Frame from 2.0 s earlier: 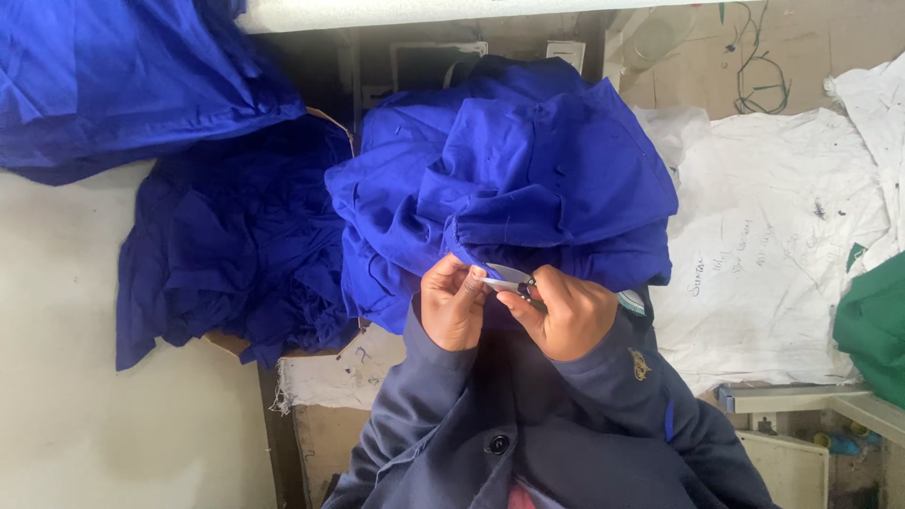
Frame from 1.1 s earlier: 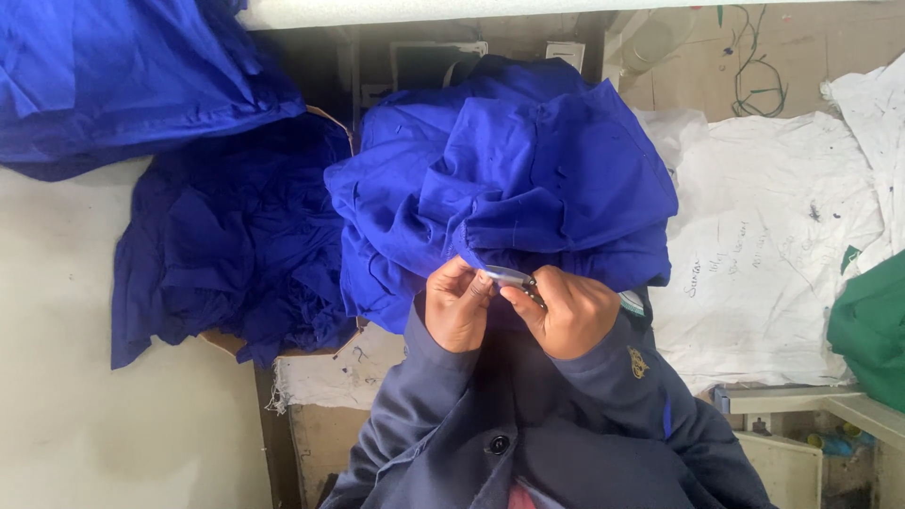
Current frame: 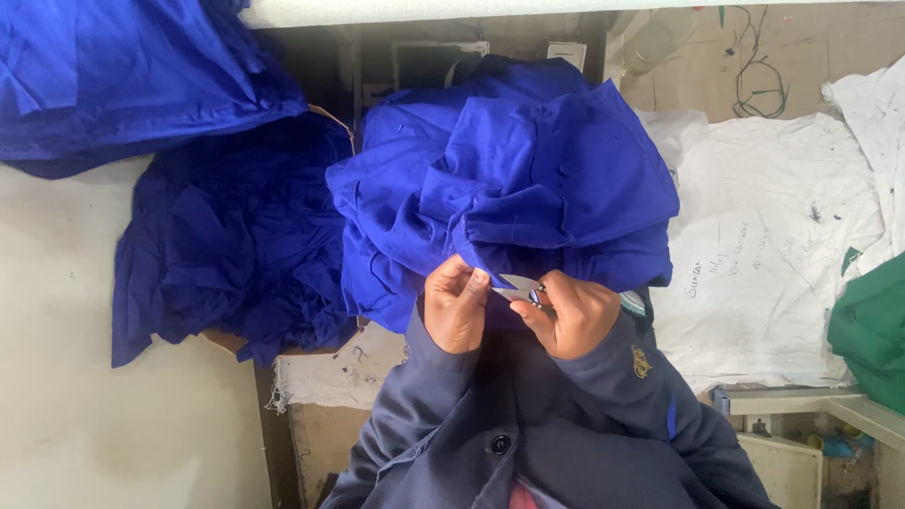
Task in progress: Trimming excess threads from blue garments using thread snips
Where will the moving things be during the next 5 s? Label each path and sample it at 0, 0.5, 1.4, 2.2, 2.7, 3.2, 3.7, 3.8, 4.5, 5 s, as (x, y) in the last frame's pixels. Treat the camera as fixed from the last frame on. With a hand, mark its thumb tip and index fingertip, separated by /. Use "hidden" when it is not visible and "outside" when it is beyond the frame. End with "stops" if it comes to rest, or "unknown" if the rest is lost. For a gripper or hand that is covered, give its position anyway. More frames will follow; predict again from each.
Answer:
green-handled thread snips: (532, 291) (531, 289) (533, 286) (551, 288) (566, 301) (589, 282) (534, 284) stops
left hand: (494, 265)/(494, 260) (490, 268)/(490, 264) (493, 271)/(493, 268) (477, 266)/(482, 262) (512, 278)/(502, 267) (456, 248)/(461, 238) (472, 260)/(468, 251) (474, 261)/(469, 253) (484, 268)/(476, 262) (490, 273)/(481, 267)
right hand: (513, 307)/(546, 304) (518, 301)/(552, 303) (517, 297)/(547, 304) (534, 304)/(539, 298) (522, 280)/(528, 276) (545, 268)/(546, 268) (519, 293)/(547, 304) stops

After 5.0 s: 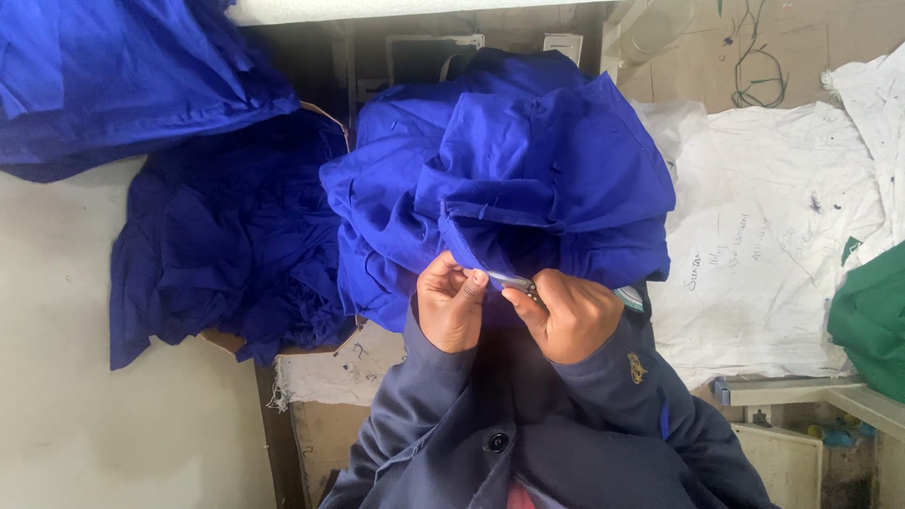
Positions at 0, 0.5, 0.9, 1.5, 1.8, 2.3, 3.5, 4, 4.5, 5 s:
green-handled thread snips: (526, 287) (525, 287) (526, 285) (539, 280) (572, 286) (554, 286) (627, 212) (603, 269) (574, 250) (527, 247)
left hand: (484, 271)/(475, 265) (486, 271)/(477, 265) (495, 274)/(484, 268) (495, 275)/(484, 269) (477, 276)/(472, 235) (521, 286)/(512, 260) (488, 264)/(452, 266) (475, 257)/(465, 261) (519, 298)/(510, 279) (486, 252)/(496, 250)
right hand: (505, 295)/(543, 302) (504, 301)/(542, 302) (507, 298)/(538, 305) (523, 290)/(546, 301) (533, 289)/(561, 303) (535, 264)/(548, 259) (602, 222)/(611, 243) (552, 261)/(573, 256) (526, 276)/(567, 282) (499, 253)/(530, 256)

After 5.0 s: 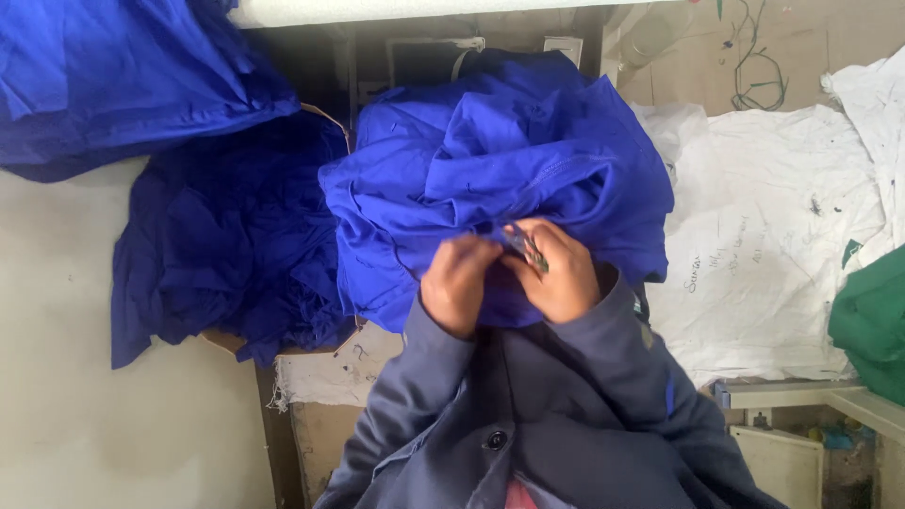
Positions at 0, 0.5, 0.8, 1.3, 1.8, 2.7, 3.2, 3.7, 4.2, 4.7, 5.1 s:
green-handled thread snips: (526, 249) (548, 207) (550, 213) (558, 211) (522, 259) (559, 273) (577, 219) (562, 265) (543, 271) (534, 257) (545, 266)
left hand: (485, 253)/(495, 251) (465, 235)/(433, 220) (517, 247)/(503, 227) (476, 224)/(478, 230) (473, 238)/(474, 240) (467, 241)/(476, 244) (512, 254)/(513, 243) (450, 243)/(464, 247) (457, 243)/(463, 241) stops
right hand: (498, 254)/(529, 258) (511, 223)/(539, 235) (514, 225)/(540, 242) (518, 219)/(544, 238) (503, 269)/(542, 274) (528, 269)/(554, 275) (522, 242)/(559, 244) (554, 263)/(557, 268) (527, 279)/(553, 292) (516, 268)/(546, 278) (530, 279)/(559, 293)

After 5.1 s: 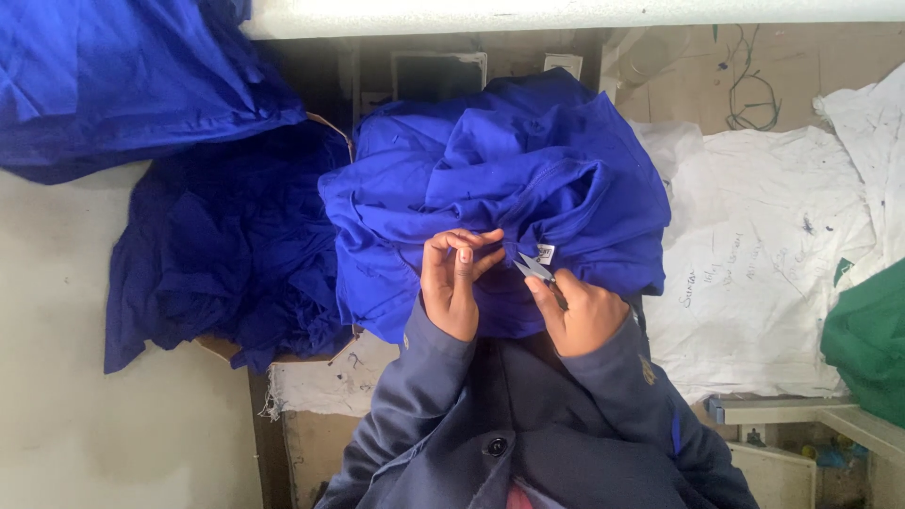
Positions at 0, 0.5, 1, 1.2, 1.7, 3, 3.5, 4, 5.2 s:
green-handled thread snips: (544, 274) (529, 265) (556, 239) (561, 233) (558, 243) (561, 261) (548, 262) (542, 287) (532, 272)
blue T-shirt with white label: (501, 205) (498, 205) (498, 204) (496, 203) (491, 204) (469, 208) stops
left hand: (463, 250)/(468, 248) (462, 251)/(467, 251) (487, 258)/(469, 250) (512, 272)/(495, 256) (494, 273)/(493, 271) (411, 265)/(410, 267) (506, 284)/(511, 266) (500, 278)/(505, 262) (491, 270)/(492, 266)
right hand: (529, 287)/(558, 301) (514, 274)/(544, 286) (513, 255)/(550, 269) (513, 255)/(553, 266) (516, 257)/(555, 272) (533, 267)/(552, 264) (510, 289)/(538, 284) (511, 271)/(537, 288) (515, 283)/(549, 288)

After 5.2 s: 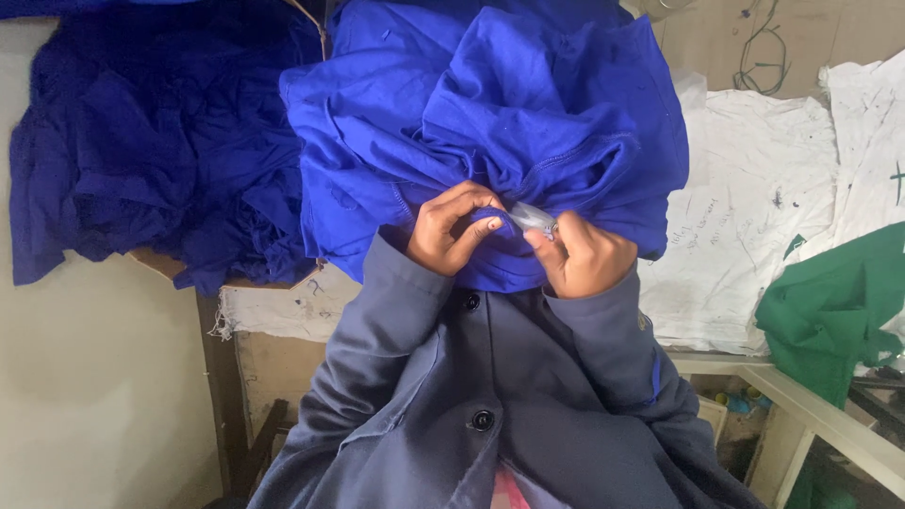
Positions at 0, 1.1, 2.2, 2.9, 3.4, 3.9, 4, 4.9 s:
green-handled thread snips: (546, 225) (531, 224) (551, 250) (583, 284) (534, 309) (564, 304) (548, 318) (545, 254)
left hand: (500, 218)/(501, 214) (503, 221)/(503, 211) (513, 268)/(500, 257) (466, 229)/(469, 253) (462, 240)/(471, 222) (482, 258)/(436, 237) (500, 261)/(452, 245) (504, 284)/(487, 277)
right hand: (525, 236)/(560, 245) (516, 235)/(543, 245) (509, 258)/(540, 259) (523, 252)/(564, 253) (498, 254)/(517, 244) (528, 279)/(522, 284) (519, 288)/(506, 291) (520, 278)/(556, 265)

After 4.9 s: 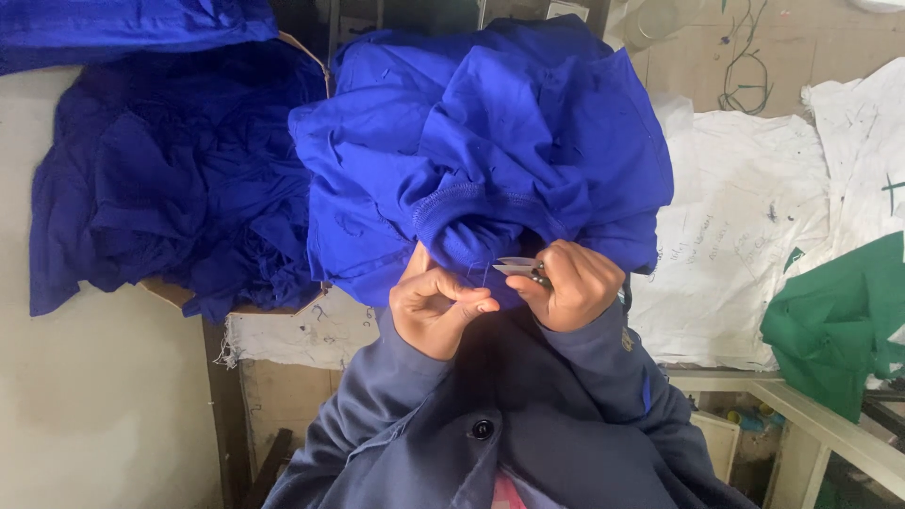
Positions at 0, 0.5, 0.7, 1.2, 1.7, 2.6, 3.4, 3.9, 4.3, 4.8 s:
green-handled thread snips: (533, 269) (532, 268) (528, 269) (538, 264) (528, 266) (551, 259) (829, 426) outside (633, 188) (896, 198)
blue T-shirt with white label: (485, 167) (484, 167) (485, 169) (485, 168) (484, 168) (485, 168) (527, 215) (491, 133) (492, 181) (525, 215)
left hand: (496, 298)/(481, 292) (496, 301)/(482, 295) (497, 302)/(484, 297) (500, 300)/(487, 294) (501, 300)/(491, 298) (491, 296)/(479, 290) (472, 243)/(442, 168) (270, 195)/(355, 216) (397, 293)/(381, 274) (354, 285)/(363, 273)
right hand: (510, 290)/(545, 279) (507, 286)/(545, 277) (499, 283)/(542, 285) (511, 276)/(551, 280) (499, 277)/(543, 284) (529, 275)/(552, 271) (697, 334)/(693, 352) outside (594, 200)/(627, 190) (882, 166)/outside

